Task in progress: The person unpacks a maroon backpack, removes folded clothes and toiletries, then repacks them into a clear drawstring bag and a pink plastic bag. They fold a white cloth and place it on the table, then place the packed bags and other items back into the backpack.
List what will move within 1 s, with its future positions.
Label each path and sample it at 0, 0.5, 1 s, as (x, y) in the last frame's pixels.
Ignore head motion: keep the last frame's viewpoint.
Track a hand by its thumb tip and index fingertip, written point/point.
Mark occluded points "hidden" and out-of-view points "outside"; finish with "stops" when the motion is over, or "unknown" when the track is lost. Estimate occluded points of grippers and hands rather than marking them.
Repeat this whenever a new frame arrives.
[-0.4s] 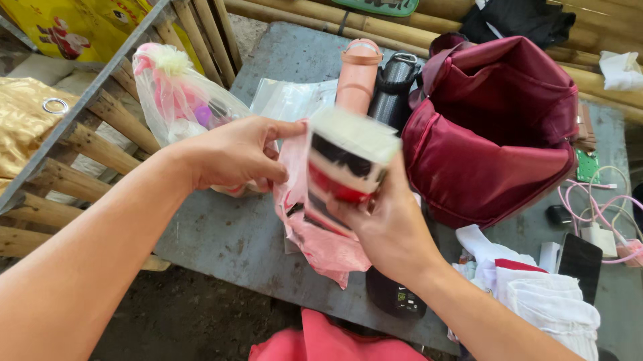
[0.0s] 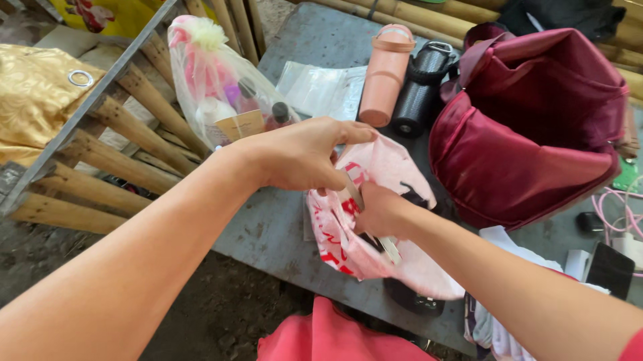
pink plastic bag: (372, 216) (358, 204) (351, 197)
black, white and red striped packet: (357, 206) (348, 207) (339, 209)
left hand: (345, 190)/(370, 136) (331, 183)/(360, 134) (297, 179)/(334, 128)
right hand: (357, 227)/(362, 204) (343, 206)/(346, 191) (379, 264)/(357, 246)

